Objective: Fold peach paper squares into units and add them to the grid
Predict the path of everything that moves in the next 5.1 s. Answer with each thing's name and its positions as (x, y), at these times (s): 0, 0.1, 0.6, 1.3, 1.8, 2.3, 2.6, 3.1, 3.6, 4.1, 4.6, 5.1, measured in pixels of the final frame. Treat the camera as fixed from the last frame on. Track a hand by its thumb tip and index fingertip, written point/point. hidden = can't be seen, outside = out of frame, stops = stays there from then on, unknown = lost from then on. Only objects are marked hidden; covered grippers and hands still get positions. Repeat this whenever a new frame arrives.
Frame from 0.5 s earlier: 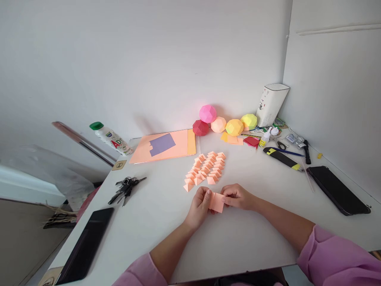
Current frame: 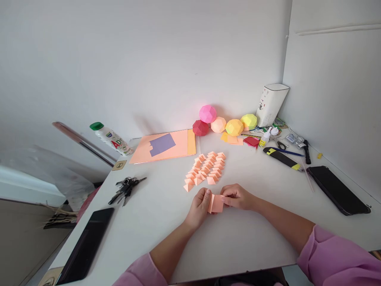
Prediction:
peach paper square: (217, 203) (216, 203) (216, 201) (216, 199) (216, 199) (215, 200) (216, 201) (214, 199) (214, 194) (215, 195) stops
left hand: (211, 189)/(212, 199) (210, 189)/(211, 197) (211, 190)/(210, 192) (220, 197)/(216, 188) (219, 196)/(216, 188) (221, 198)/(217, 190) (215, 192)/(215, 188) (207, 188)/(205, 187) (211, 191)/(214, 196) (212, 191)/(212, 196) (212, 191)/(213, 197) (215, 194)/(216, 198)
right hand: (221, 200)/(228, 207) (221, 200)/(228, 207) (221, 199)/(228, 207) (221, 198)/(226, 209) (221, 198)/(227, 208) (221, 198)/(227, 208) (221, 198)/(228, 208) (221, 198)/(228, 207) (221, 197)/(229, 207) (223, 203)/(222, 193) (223, 206)/(217, 197) (222, 201)/(221, 200)

